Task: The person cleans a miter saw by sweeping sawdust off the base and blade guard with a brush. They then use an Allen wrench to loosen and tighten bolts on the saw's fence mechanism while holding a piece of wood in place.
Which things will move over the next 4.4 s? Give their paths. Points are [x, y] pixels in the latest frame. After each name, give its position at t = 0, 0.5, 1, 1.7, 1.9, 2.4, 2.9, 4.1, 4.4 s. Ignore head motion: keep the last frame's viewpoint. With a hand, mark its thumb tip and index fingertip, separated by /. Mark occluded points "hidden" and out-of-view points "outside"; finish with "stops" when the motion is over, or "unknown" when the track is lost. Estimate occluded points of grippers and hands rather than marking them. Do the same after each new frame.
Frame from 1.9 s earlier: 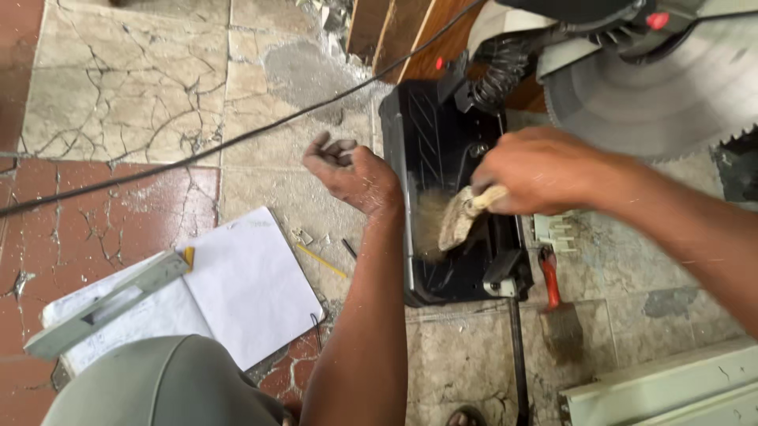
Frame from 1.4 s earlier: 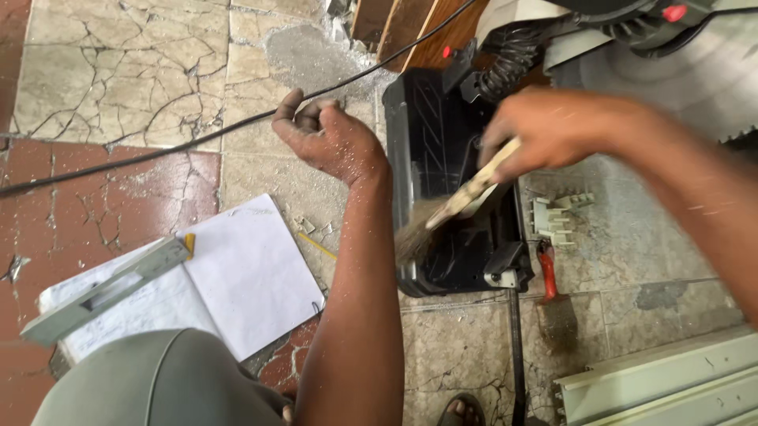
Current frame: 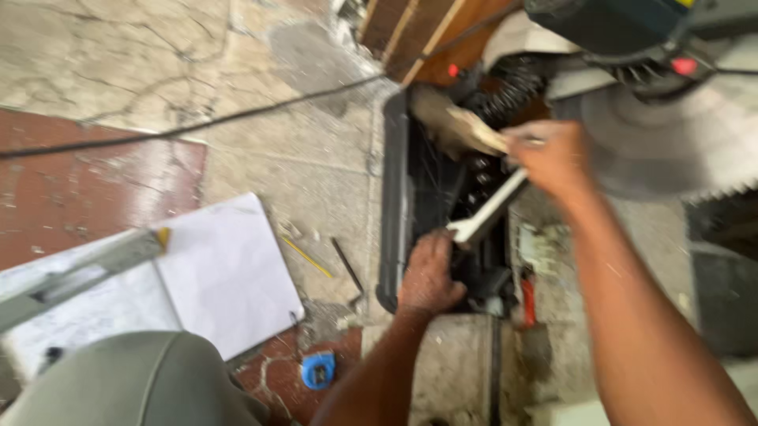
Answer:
wooden-handled paintbrush: [468, 128] [500, 153] [457, 178] [455, 175] [472, 207] [501, 163] [516, 157] [432, 213] [420, 316]
pivoting saw fence with pale face: [489, 208] [504, 206] [501, 213] [517, 235] stops
left hand: [456, 282]/[453, 229] [448, 281]/[457, 237] [432, 291]/[447, 238] [435, 282]/[433, 232] [434, 281]/[406, 231] [426, 289]/[411, 234] [425, 293]/[408, 237] [366, 261]/[357, 237] [344, 219]/[343, 191]
right hand: [508, 145]/[506, 142] [554, 156]/[560, 152] [517, 169]/[510, 161] [493, 203]/[488, 186] [538, 220]/[529, 206] [556, 170]/[545, 166] [568, 196]/[567, 172] [463, 234]/[472, 219] [497, 353]/[491, 352]

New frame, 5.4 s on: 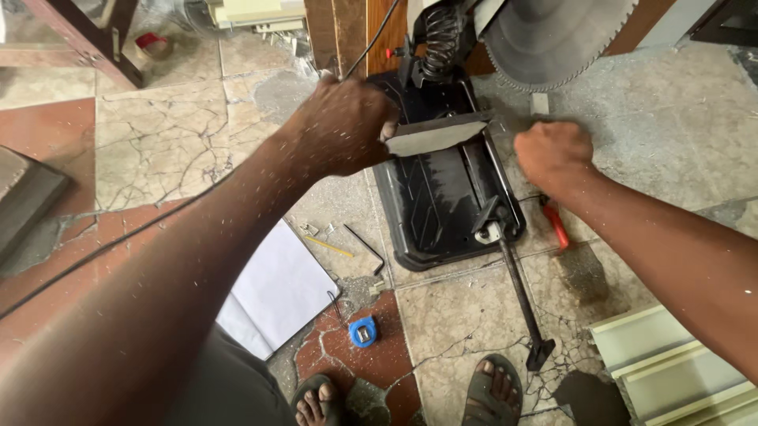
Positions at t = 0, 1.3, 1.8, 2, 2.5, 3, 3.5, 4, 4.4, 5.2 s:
wooden-handled paintbrush: hidden [577, 289] [566, 317] stops
Allen wrench: [365, 246] [365, 246] [360, 259] [411, 260] [615, 262] [659, 196] [529, 232] [515, 247] [553, 232] [525, 265]
pivoting saw fence with pale face: [436, 135] [441, 149] [441, 149] [441, 149] [441, 149] [489, 159] [478, 152] [454, 152] [460, 149] [434, 131]
left hand: [381, 151]/[379, 138] [393, 317]/[390, 288] [394, 288]/[384, 275] [460, 279]/[442, 282] [415, 195]/[411, 167] [456, 226]/[443, 177] [453, 203]/[442, 173] [416, 185]/[417, 163] [422, 188]/[428, 173] [405, 210]/[384, 163]
right hand: [538, 162]/[543, 164] [602, 345]/[620, 318] [631, 341]/[639, 323] [608, 339]/[599, 310] [632, 294]/[618, 268] [642, 214]/[640, 199] [526, 240]/[529, 233] [500, 255]/[508, 245] [558, 244]/[550, 240] [572, 250]/[590, 242]

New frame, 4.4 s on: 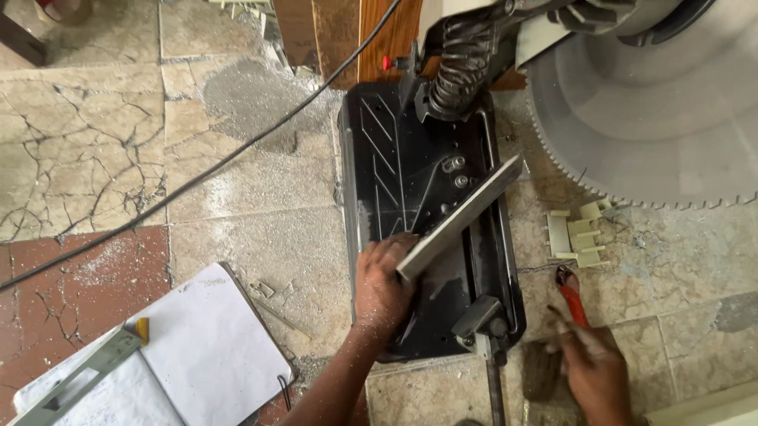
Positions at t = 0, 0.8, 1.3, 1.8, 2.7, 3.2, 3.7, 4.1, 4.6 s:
wooden-handled paintbrush: [541, 373] [541, 373] [541, 373] [560, 389] [548, 368] [597, 295] [514, 186] [475, 144] [465, 151]
Allen wrench: [561, 322] [519, 351] stops
pivoting saw fence with pale face: [459, 219] [428, 195] stops
left hand: [403, 262]/[412, 243] [376, 287]/[353, 223] [385, 282]/[366, 225] [385, 285]/[367, 231] [387, 282]/[358, 225] [333, 221]/[276, 194] [382, 239]/[336, 166] [380, 239]/[337, 174] [383, 246]/[342, 183]
right hand: [565, 336]/[555, 324] [577, 334]/[601, 325] [559, 353]/[580, 338] outside/[597, 423] [550, 419]/[565, 399] [627, 377]/[625, 323] [634, 266]/[610, 230] [498, 140]/[486, 142] [493, 157]/[470, 149]

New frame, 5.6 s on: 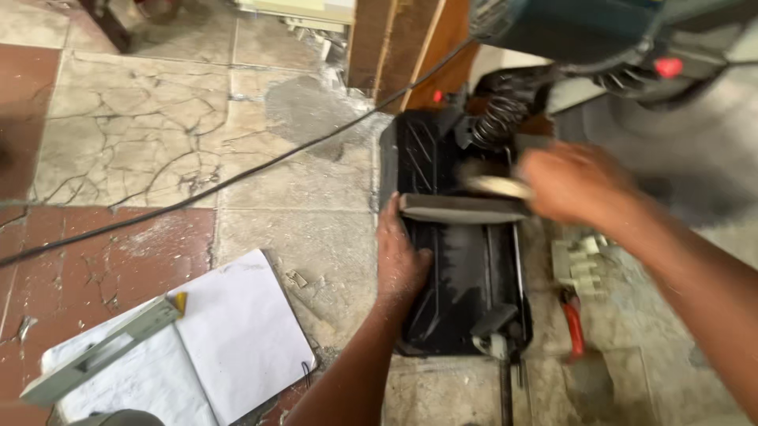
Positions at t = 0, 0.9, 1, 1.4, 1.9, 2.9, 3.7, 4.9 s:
wooden-handled paintbrush: [495, 185] [490, 186] [473, 157] [510, 173] [483, 154] [502, 146] [522, 182] [667, 284]
pivoting saw fence with pale face: [462, 209] [462, 209] [462, 209] [462, 209] [462, 209] [462, 209] [462, 209] [488, 232]
left hand: [422, 256]/[393, 194] [416, 252]/[387, 192] [415, 252]/[386, 192] [415, 255]/[383, 197] [423, 259]/[389, 201] [412, 249]/[386, 202] [412, 251]/[381, 196] [444, 313]/[438, 270]
right hand: [523, 184]/[515, 170] [520, 184]/[501, 177] [519, 172]/[506, 160] [543, 179]/[532, 171] [511, 168]/[500, 158] [500, 166]/[491, 155] [523, 186]/[519, 179] [688, 360]/[694, 333]

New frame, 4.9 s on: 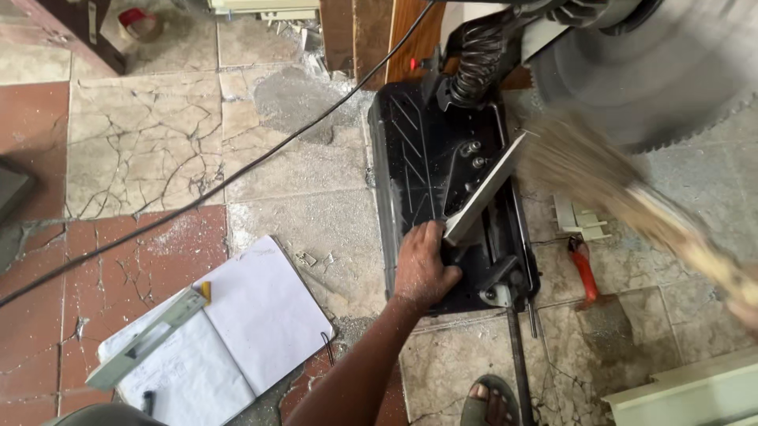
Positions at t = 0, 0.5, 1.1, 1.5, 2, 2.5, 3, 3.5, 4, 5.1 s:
wooden-handled paintbrush: [646, 213] [608, 307] [588, 314] stops
Allen wrench: [532, 319] [532, 319] [544, 319] [611, 313] [553, 233] [468, 139] [485, 125] [479, 135] [473, 137] [479, 114]
left hand: [450, 273]/[442, 233] [447, 260]/[443, 211] [440, 253]/[441, 214] [443, 248]/[435, 198] [451, 263]/[451, 207] [454, 248]/[446, 209] [452, 246]/[445, 208] [449, 245]/[445, 208] [450, 247]/[444, 208] [451, 256]/[446, 210]
right hand: [695, 295]/[703, 269] [591, 351]/[602, 331] [547, 325]/[549, 329] [623, 335]/[612, 328] [570, 246]/[561, 239] [488, 142]/[490, 135] [517, 120]/[504, 120] [509, 120]/[492, 129] [499, 118]/[485, 116] [493, 100]/[507, 101]

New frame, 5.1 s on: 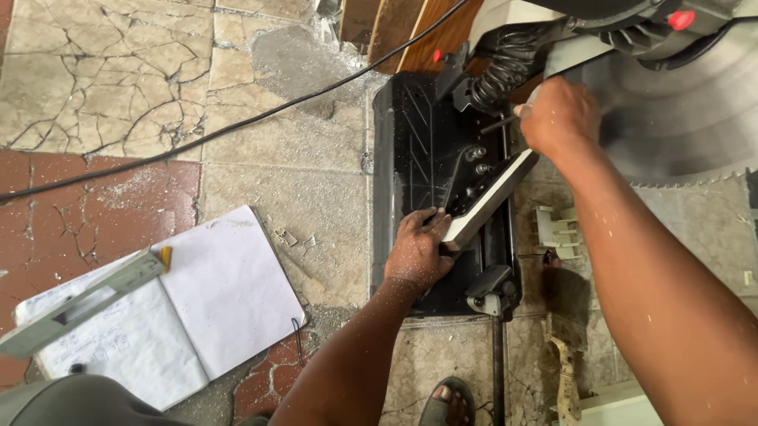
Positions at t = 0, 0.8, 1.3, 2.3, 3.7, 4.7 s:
Allen wrench: [501, 123] [501, 161] [499, 159] [498, 156] [463, 125] [478, 149]
left hand: [443, 262]/[446, 215] [447, 262]/[447, 214] [447, 260]/[447, 214] [446, 262]/[446, 211] [444, 138]/[431, 129] [470, 180]/[465, 165]
right hand: [517, 112]/[529, 116] [519, 152]/[516, 150] [527, 144]/[520, 145] [525, 133]/[524, 120] [482, 114]/[485, 107] [496, 139]/[489, 134]

